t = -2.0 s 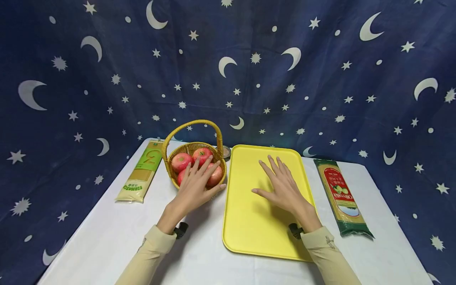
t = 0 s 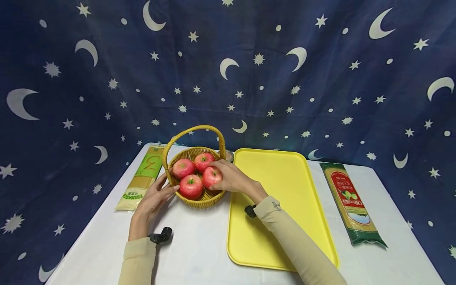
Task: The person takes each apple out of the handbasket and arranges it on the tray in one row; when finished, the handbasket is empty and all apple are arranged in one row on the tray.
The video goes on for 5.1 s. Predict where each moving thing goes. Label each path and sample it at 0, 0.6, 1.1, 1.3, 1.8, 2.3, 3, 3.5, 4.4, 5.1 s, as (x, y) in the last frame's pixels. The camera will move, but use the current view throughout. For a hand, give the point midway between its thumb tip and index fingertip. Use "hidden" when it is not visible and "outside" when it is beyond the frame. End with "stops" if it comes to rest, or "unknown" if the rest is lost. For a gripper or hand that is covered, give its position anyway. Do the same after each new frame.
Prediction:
red apple: (212, 177) (235, 174) (255, 171) (258, 171) (264, 169) stops
right hand: (210, 177) (232, 174) (253, 171) (257, 169) (262, 166) (262, 167) (251, 161) (225, 166) (200, 166) (200, 168)

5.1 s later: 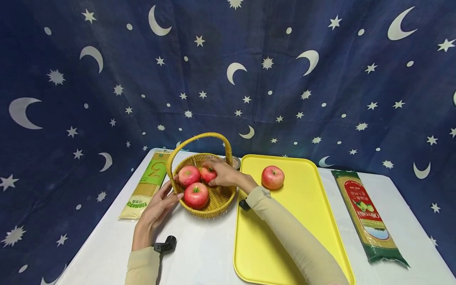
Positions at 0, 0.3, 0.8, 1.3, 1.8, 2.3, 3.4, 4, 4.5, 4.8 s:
red apple: (208, 173) (210, 178) (210, 178) (215, 179) (228, 183) (249, 188) (275, 199) stops
right hand: (206, 175) (208, 179) (208, 180) (213, 179) (226, 182) (247, 188) (273, 198) (273, 197) (274, 195) (269, 186)

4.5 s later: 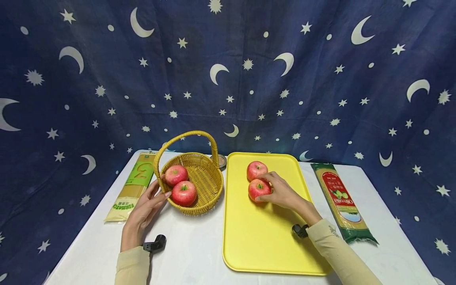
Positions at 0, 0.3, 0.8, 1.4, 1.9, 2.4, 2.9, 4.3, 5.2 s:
red apple: (184, 193) (184, 193) (184, 193) (184, 193) (184, 193) (183, 193) (184, 194) (210, 188) (249, 205)
right hand: (258, 188) (254, 181) (234, 178) (211, 179) (198, 184) (185, 189) (182, 192) (209, 187) (248, 207)

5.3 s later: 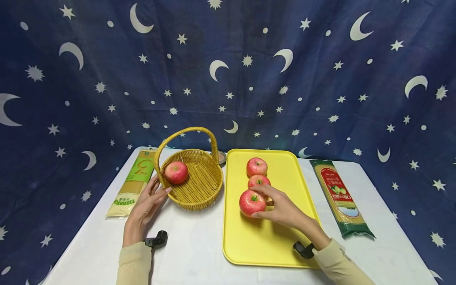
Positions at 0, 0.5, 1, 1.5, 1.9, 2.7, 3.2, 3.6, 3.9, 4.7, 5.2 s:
red apple: (252, 203) (259, 208) (262, 208) (263, 206) stops
right hand: (252, 203) (259, 208) (261, 209) (262, 206) (263, 197) (218, 173) (199, 168) (188, 166) (182, 165) (173, 172) (174, 174)

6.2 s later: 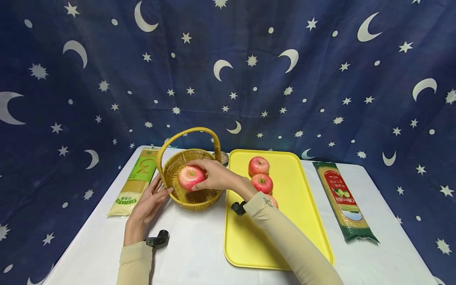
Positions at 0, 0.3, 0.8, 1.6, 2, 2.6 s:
red apple: (192, 178) (199, 184) (219, 188) (255, 211) (270, 227) (272, 236)
right hand: (190, 177) (198, 182) (219, 188) (256, 213) (271, 227) (273, 239)

